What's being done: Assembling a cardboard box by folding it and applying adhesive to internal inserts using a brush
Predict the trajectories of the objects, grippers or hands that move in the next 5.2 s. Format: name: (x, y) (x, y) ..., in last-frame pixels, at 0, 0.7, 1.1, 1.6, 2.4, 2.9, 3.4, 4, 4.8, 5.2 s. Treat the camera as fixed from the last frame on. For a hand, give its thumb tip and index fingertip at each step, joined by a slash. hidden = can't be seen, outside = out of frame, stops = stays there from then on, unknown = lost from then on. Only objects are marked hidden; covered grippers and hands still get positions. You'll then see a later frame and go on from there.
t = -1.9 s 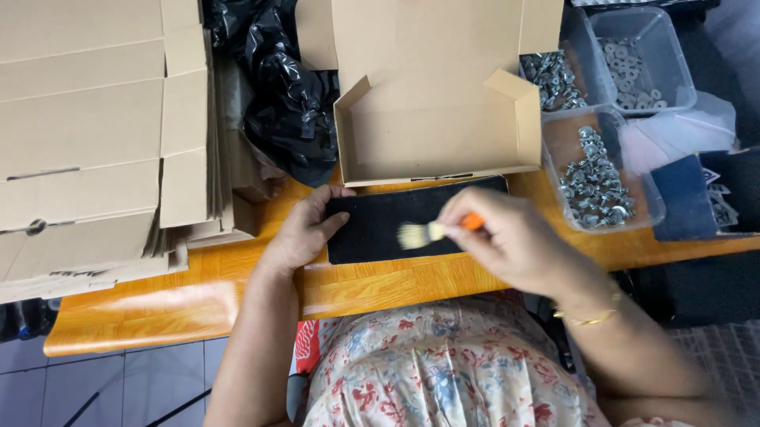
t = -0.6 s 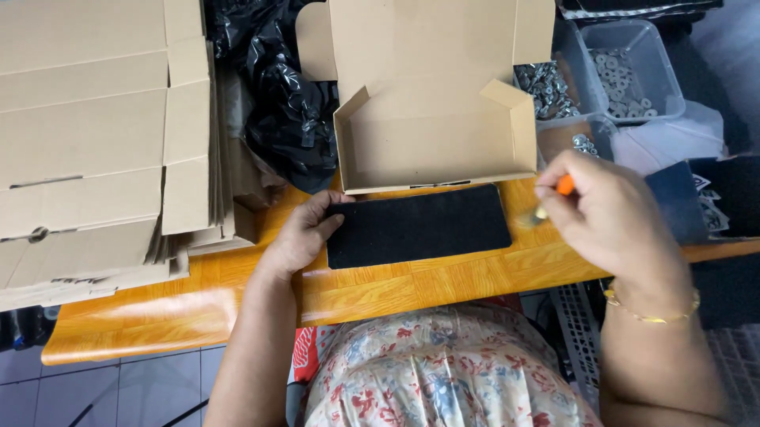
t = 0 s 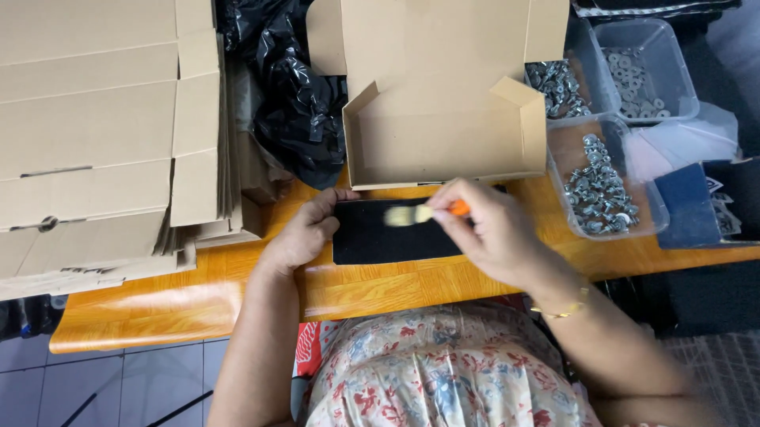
paintbrush with orange-tipped handle: (427, 212) (573, 204) (563, 210) (545, 202) (457, 254) (456, 246) (556, 238) (518, 228) (515, 219) (478, 223)
left hand: (334, 224)/(361, 197) (352, 226)/(360, 203) (351, 225)/(358, 203) (353, 224)/(360, 202) (352, 224)/(357, 203) (350, 216)/(359, 201) (346, 221)/(364, 204) (352, 224)/(360, 203) (355, 223)/(364, 197) (356, 230)/(364, 201)
right hand: (437, 212)/(442, 209) (583, 191)/(587, 187) (561, 219)/(554, 212) (555, 201)/(556, 195) (474, 278)/(467, 270) (476, 267)/(473, 259) (571, 230)/(573, 227) (531, 236)/(532, 229) (523, 231)/(523, 229) (486, 238)/(484, 238)

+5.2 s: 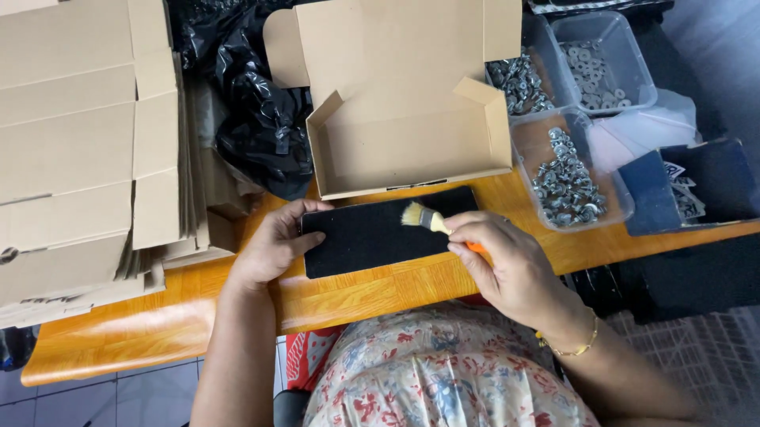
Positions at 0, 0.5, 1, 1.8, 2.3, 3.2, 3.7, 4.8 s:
paintbrush with orange-tipped handle: (443, 227) (461, 214) (481, 216) (426, 239) (377, 253) (505, 195) (476, 205) (420, 246)
black foam pad with patterned backing: (393, 232) (392, 232) (396, 228) (399, 230) (400, 227) (401, 227) (398, 226) (419, 220)
left hand: (331, 240)/(337, 211) (329, 241)/(334, 211) (324, 236)/(334, 212) (323, 241)/(333, 214) (324, 241)/(335, 214) (325, 238)/(336, 229) (328, 236)/(334, 222) (362, 259)/(377, 248)
right hand: (452, 241)/(450, 241) (477, 228)/(469, 230) (488, 226)/(490, 219) (438, 259)/(434, 257) (397, 274)/(391, 275) (509, 186)/(513, 188) (484, 205)/(484, 204) (432, 272)/(432, 260)

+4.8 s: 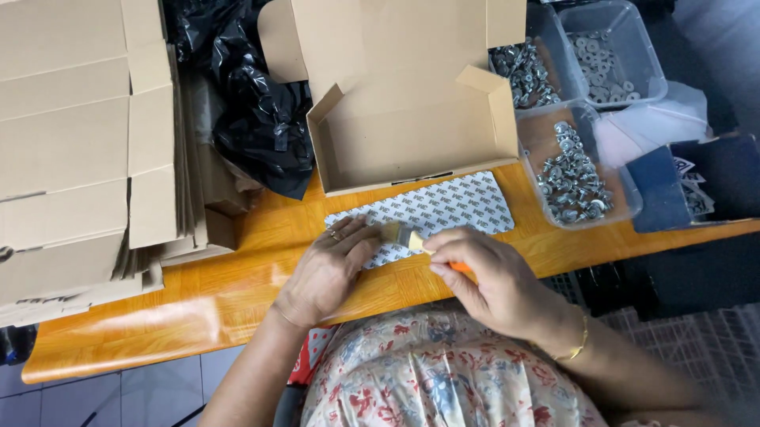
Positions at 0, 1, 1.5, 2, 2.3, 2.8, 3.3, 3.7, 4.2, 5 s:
paintbrush with orange-tipped handle: (423, 246) (505, 199) (554, 186) (555, 212) (631, 205) (436, 220) (475, 242) (657, 144) (567, 186) (568, 199)
black foam pad with patterned backing: (422, 217) (416, 211) (416, 212) (413, 210) (417, 218) (400, 225) (402, 222) (394, 203) (393, 178) (414, 116)
left hand: (364, 256)/(379, 245) (357, 250)/(381, 221) (353, 250)/(376, 221) (337, 239)/(361, 222) (343, 228)/(346, 221) (342, 224)/(342, 224) (339, 240)/(345, 217) (310, 233)/(310, 203) (303, 217)/(303, 185) (327, 124)/(317, 109)
right hand: (436, 272)/(435, 260) (517, 199)/(516, 192) (568, 179)/(571, 177) (569, 202)/(571, 207) (715, 243)/(693, 232) (448, 224)/(447, 222) (488, 247)/(484, 237) (676, 164)/(686, 155) (567, 210)/(568, 201) (517, 106)/(526, 59)

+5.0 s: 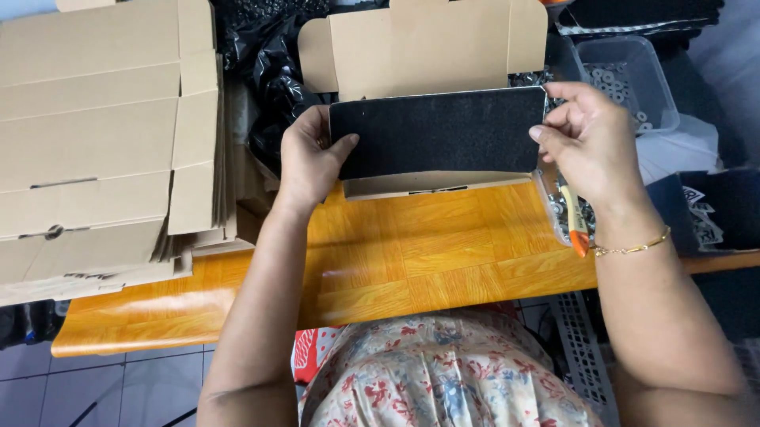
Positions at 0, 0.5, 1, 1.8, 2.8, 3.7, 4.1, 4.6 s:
black foam pad with patterned backing: (436, 134) (433, 144) (431, 164) (427, 164) (431, 171) (433, 170) (430, 168) (430, 160)
open cardboard box with lid: (430, 85) (430, 85) (430, 85) (430, 85) (443, 97) (440, 99) (433, 89) (439, 74)
left hand: (355, 136)/(348, 122) (362, 155)/(344, 90) (364, 184)/(366, 144) (359, 161)/(358, 147) (454, 215)/(417, 147) (437, 208)/(409, 159) (441, 204)/(417, 155) (434, 201)/(408, 145)
right hand: (533, 131)/(543, 90) (517, 142)/(528, 95) (505, 157)/(507, 130) (498, 144)/(492, 155) (449, 169)/(445, 148) (450, 135)/(447, 118) (455, 63)/(457, 11) (453, 76)/(465, 73)

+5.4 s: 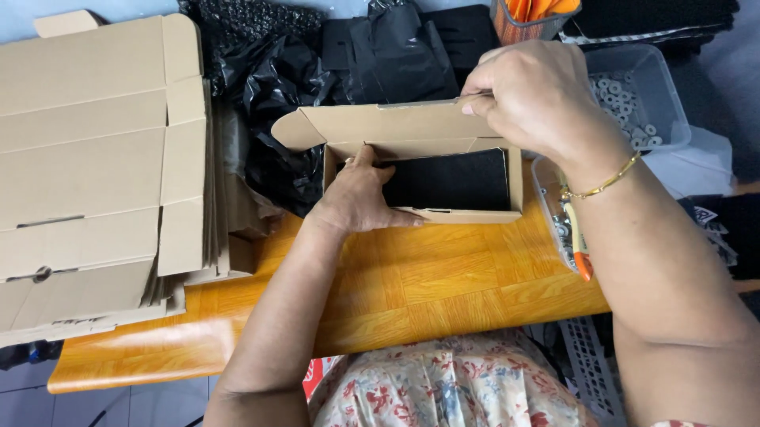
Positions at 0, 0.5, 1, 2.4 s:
left hand: (420, 225)/(393, 188) (410, 229)/(388, 167) (403, 239)/(384, 175) (389, 232)/(375, 174)
right hand: (464, 101)/(464, 100) (469, 93)/(466, 38) (451, 195)/(454, 185) (464, 223)/(474, 209)

